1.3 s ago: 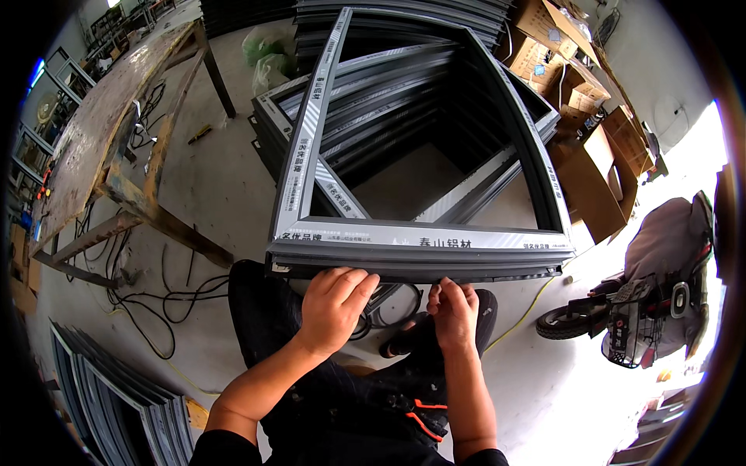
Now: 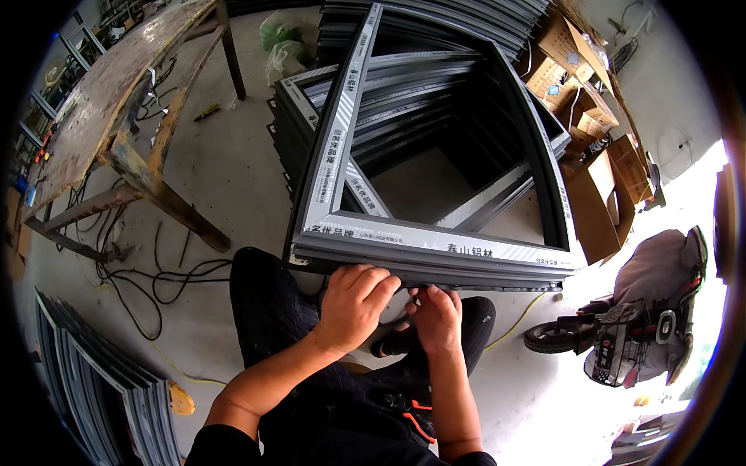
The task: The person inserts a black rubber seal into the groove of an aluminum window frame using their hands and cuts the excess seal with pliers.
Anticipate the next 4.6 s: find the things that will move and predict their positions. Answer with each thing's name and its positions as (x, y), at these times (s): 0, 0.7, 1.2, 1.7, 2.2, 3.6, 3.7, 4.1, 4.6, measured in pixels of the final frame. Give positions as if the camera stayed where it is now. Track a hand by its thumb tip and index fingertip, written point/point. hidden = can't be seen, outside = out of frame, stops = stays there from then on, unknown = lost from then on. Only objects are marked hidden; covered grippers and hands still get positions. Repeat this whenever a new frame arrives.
black rubber seal strip: (420, 287) (417, 285) (418, 286) (417, 285) (416, 285) (404, 286) (405, 286) (423, 284) (421, 285)
left hand: (387, 291)/(394, 281) (387, 289)/(397, 279) (361, 285)/(370, 276) (359, 287)/(367, 274) (355, 287)/(357, 272) (292, 281)/(293, 274) (283, 282)/(283, 275) (291, 268)/(301, 276) (292, 267)/(298, 268)
right hand: (432, 286)/(429, 273) (423, 281)/(421, 274) (407, 278)/(398, 277) (398, 278)/(380, 287) (382, 278)/(371, 287) (332, 270)/(319, 283) (328, 268)/(316, 282) (324, 267)/(313, 284) (444, 286)/(437, 300)

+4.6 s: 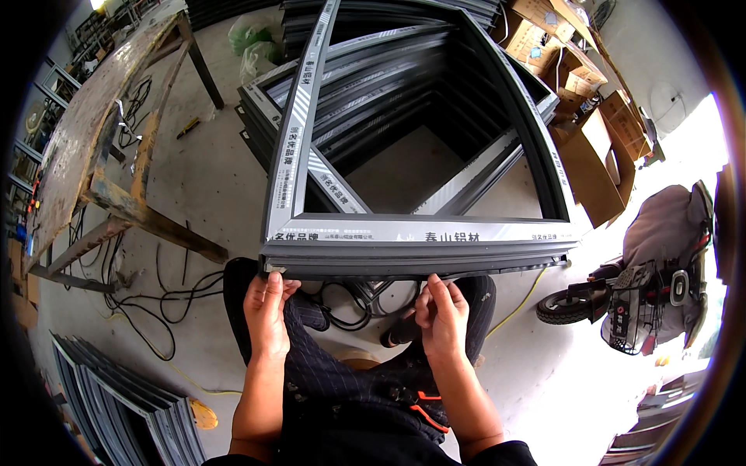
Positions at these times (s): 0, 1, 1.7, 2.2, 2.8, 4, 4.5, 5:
orange-handled pliers: (424, 408) (424, 408) (424, 408) (424, 408) (424, 408) (482, 377) (363, 190) (111, 184)
gray aluminum window frame: (410, 137) (417, 135) (437, 140) (436, 141) (421, 128) (375, 139) (359, 119) (319, 47)
black rubber seal strip: (408, 276) (412, 273) (426, 271) (425, 269) (419, 268) hidden hidden hidden
left hand: (272, 275)/(280, 275) (272, 272)/(280, 273) (300, 280)/(313, 291) (359, 272)/(369, 288) (393, 273)/(394, 281) (223, 268)/(227, 264) (397, 248)/(366, 211) (410, 254)/(387, 224)
right hand: (433, 275)/(429, 289) (454, 268)/(448, 277) (496, 263)/(493, 273) (545, 258)/(540, 262) (545, 258)/(533, 267) (474, 376)/(486, 362) (412, 133)/(399, 131) (86, 156)/(89, 167)

